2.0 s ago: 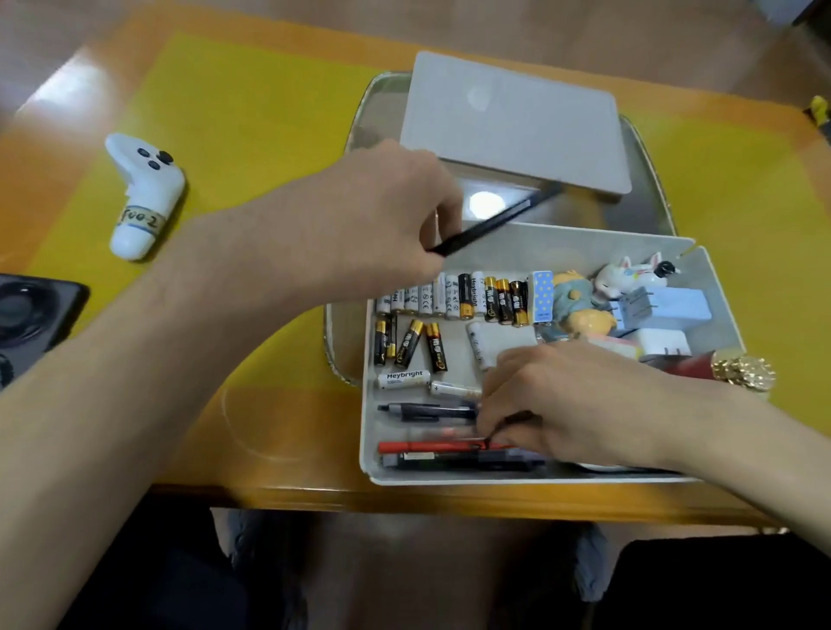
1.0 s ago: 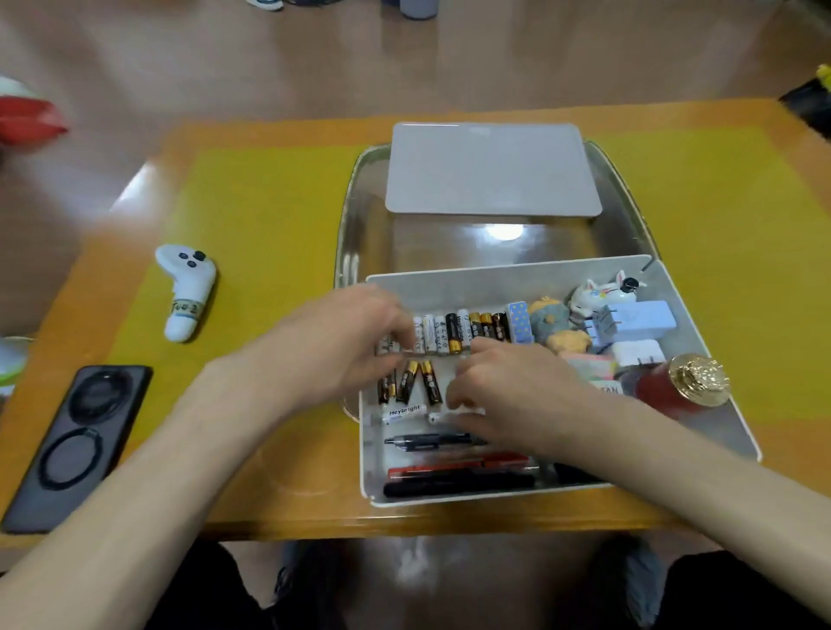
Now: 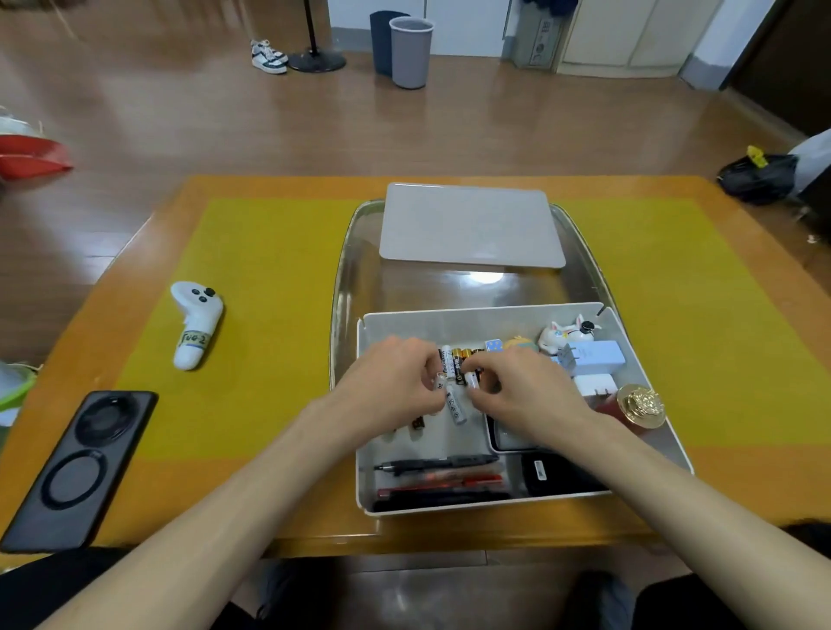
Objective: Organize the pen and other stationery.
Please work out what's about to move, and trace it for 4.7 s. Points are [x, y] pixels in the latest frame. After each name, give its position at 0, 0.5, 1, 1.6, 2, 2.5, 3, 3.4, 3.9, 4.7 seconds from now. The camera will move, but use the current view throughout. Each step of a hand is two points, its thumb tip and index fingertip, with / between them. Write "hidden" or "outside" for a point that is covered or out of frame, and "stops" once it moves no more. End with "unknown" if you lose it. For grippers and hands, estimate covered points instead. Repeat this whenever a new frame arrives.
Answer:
white battery: [439, 382] [429, 406] [416, 407] stops
white battery: [471, 379] [458, 402] [438, 406] stops
white battery: [456, 405] [446, 405] [427, 407] [428, 405] stops
bunch of black and gold batteries: [415, 422] [408, 416] [400, 411] [405, 408] hidden hidden hidden hidden hidden hidden
left hand: [439, 391]/[436, 384] [431, 388]/[430, 380] [396, 409]/[387, 393] [403, 427]/[389, 394] [418, 419]/[390, 396] [436, 424]/[408, 388] [444, 420]/[421, 382] [447, 425]/[435, 421] [459, 418]/[450, 421] [498, 374]/[506, 343]
right hand: [470, 386]/[461, 371] [453, 414]/[457, 388] [430, 417]/[431, 390] [438, 411]/[433, 386] [429, 413]/[436, 386] [495, 376]/[504, 370] [528, 411]/[526, 399] [528, 370]/[515, 365] [495, 346]/[506, 345] [519, 382]/[544, 369]

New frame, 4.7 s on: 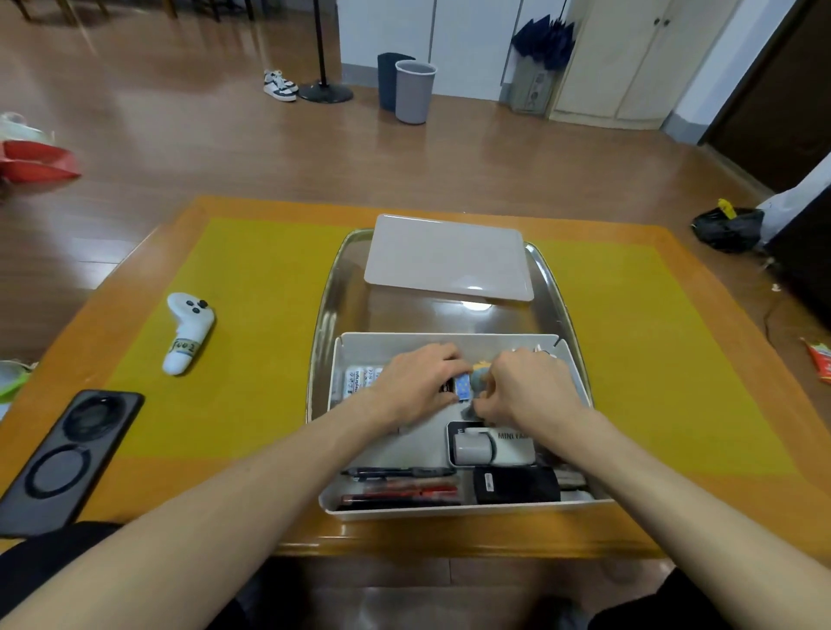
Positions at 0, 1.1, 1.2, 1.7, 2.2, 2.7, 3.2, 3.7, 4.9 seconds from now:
red bottle with gold cap: hidden [574, 444] [573, 440] [431, 405] [426, 419] stops
white mini fan: [493, 448] [493, 448] [493, 448] [493, 448] [493, 448] [493, 448] [493, 448] [505, 445] [383, 449]
left hand: [460, 394]/[470, 367] [457, 444]/[456, 426] [455, 445]/[456, 425] [375, 454]/[367, 445] [379, 456]/[367, 452] [397, 491]/[396, 464] [416, 482]/[406, 466] [481, 457]/[482, 425] [366, 465]/[361, 437]
right hand: [478, 403]/[501, 392] [570, 468]/[553, 422] [569, 463]/[552, 415] [425, 415]/[419, 383] [415, 425]/[414, 403] [512, 420]/[511, 398] [536, 444]/[529, 431] [528, 423]/[525, 414] [404, 463]/[414, 436]

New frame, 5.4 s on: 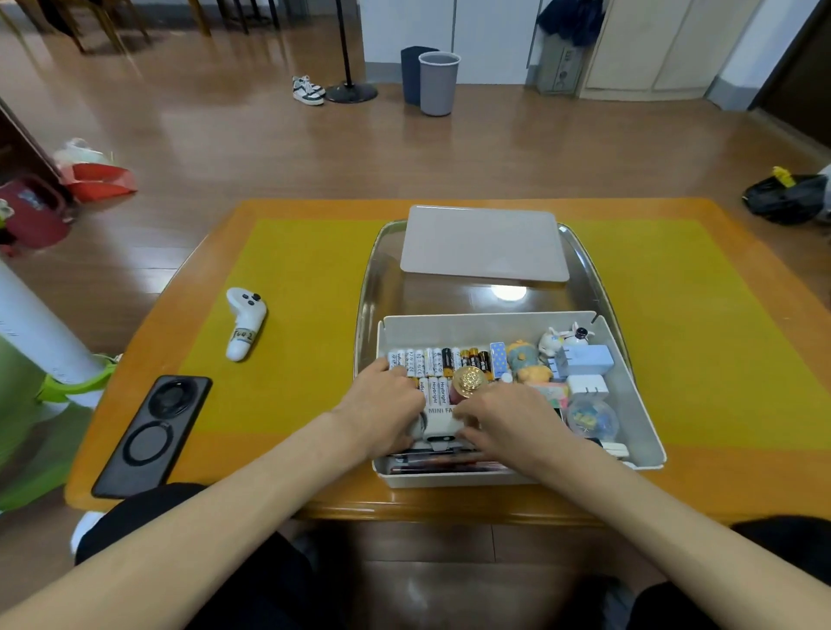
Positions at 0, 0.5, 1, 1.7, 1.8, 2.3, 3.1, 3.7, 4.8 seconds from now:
red bottle with gold cap: [469, 383] [469, 383] [469, 383] [469, 383] [469, 383] [469, 383] [469, 386] [473, 403] [472, 404]
pink pastel eraser: [551, 391] [545, 395] [546, 394] [545, 394] [544, 395] [544, 399] [511, 406] [527, 369] [471, 379]
left hand: [415, 430]/[405, 411] [411, 423]/[405, 401] [437, 446]/[434, 412] [442, 444]/[435, 410] [440, 443]/[436, 409] [440, 442]/[438, 406] [469, 401]/[467, 346] [493, 414]/[487, 382] [455, 373]/[452, 374]
right hand: [457, 421]/[466, 422] [557, 391]/[555, 379] [562, 392]/[562, 386] [556, 383]/[558, 387] [555, 386]/[553, 383] [552, 407]/[539, 383] [506, 402]/[518, 400] [536, 380]/[531, 370] [502, 381]/[504, 368]

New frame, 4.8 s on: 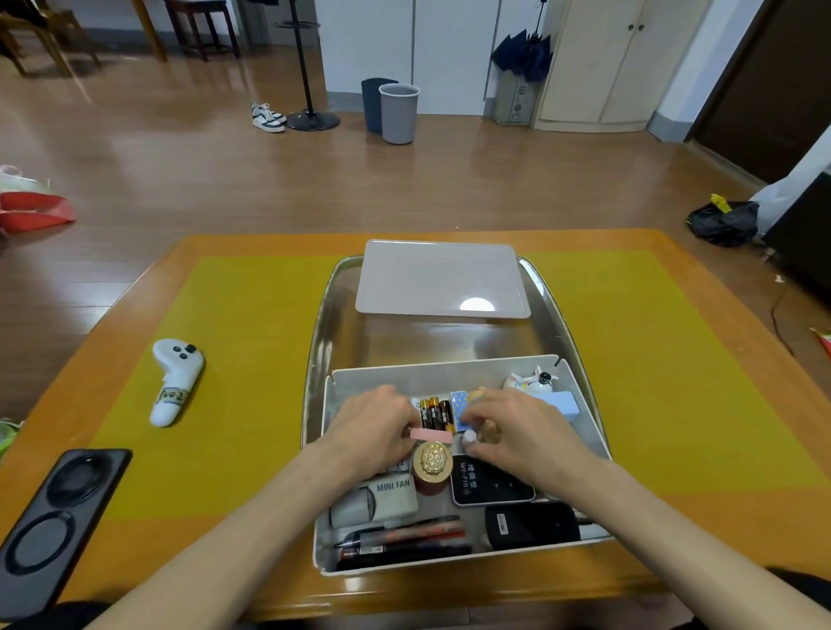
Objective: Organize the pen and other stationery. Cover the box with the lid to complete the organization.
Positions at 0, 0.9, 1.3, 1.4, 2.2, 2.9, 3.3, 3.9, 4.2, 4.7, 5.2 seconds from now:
red bottle with gold cap: [432, 466] [432, 466] [433, 456] [433, 453] [429, 454] [431, 452] [439, 446] [433, 445] [429, 449] hidden hidden
small white bottle: [470, 439] [469, 432] [474, 439] [475, 439] [451, 478] [437, 487] stops
pink pastel eraser: [431, 435] [430, 431] [444, 370] stops
black rectangular case: [531, 525] [531, 525] [531, 525] [531, 525] [531, 525] [531, 525] [531, 528] [533, 511] [497, 458] [491, 478] [496, 477]
left hand: [414, 430]/[410, 430] [423, 425]/[421, 415] [454, 471]/[451, 429] [454, 467]/[448, 430] [420, 477]/[422, 427] [417, 467]/[420, 425] [449, 484]/[454, 473] [444, 489]/[452, 474] [445, 449]/[452, 433] [473, 491]/[476, 451] [492, 473]/[481, 432]
right hand: [464, 439]/[466, 422] [463, 421]/[464, 421] [472, 430]/[472, 431] [474, 431]/[475, 433] [450, 473]/[454, 472] [473, 478]/[476, 469] [540, 522]/[532, 500] [546, 524]/[555, 499] [520, 459]/[519, 451] [540, 442]/[525, 440] [581, 436]/[580, 406]

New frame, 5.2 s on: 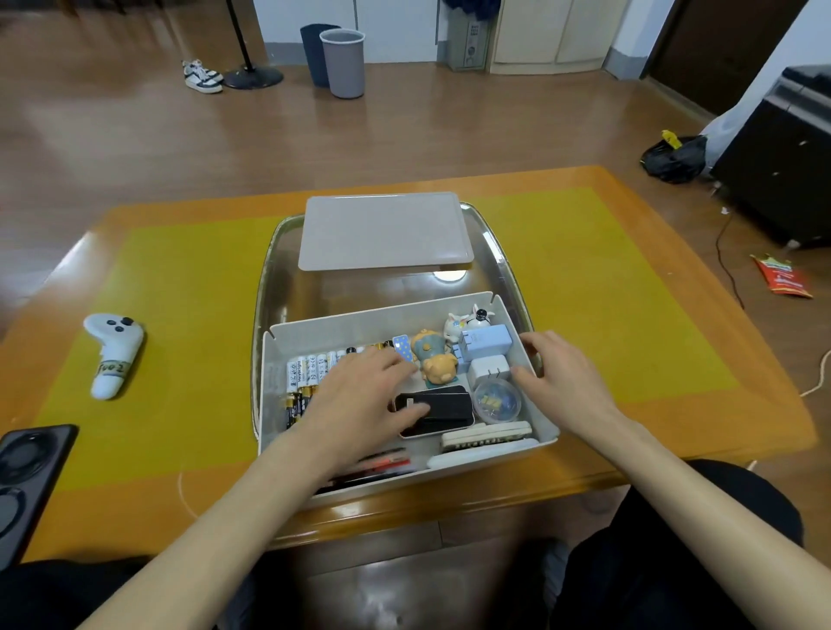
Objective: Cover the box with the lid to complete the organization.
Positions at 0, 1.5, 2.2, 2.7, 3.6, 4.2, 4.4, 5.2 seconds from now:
black rectangular case: [436, 409] [433, 352] [433, 352] [433, 352] [433, 352] [433, 352] [433, 352] hidden
white storage box: [404, 396] [406, 337] [406, 340] stops
light grey box lid: [384, 231] [384, 231] [384, 231] [384, 231] [388, 225] [395, 201] [395, 231] [406, 323]
left hand: [427, 403]/[418, 369] [296, 305]/[298, 303] [303, 311]/[296, 294] [302, 272]/[294, 247] [312, 241]/[312, 250] [271, 209]/[276, 217] [262, 235]/[263, 252] [280, 340]/[280, 360]
right hand: [514, 363]/[513, 337] [490, 302]/[473, 274] [475, 298]/[461, 274] [481, 244]/[481, 227] [457, 239]/[466, 233] [490, 196]/[501, 198] [506, 223]/[497, 217] [522, 312]/[528, 318]

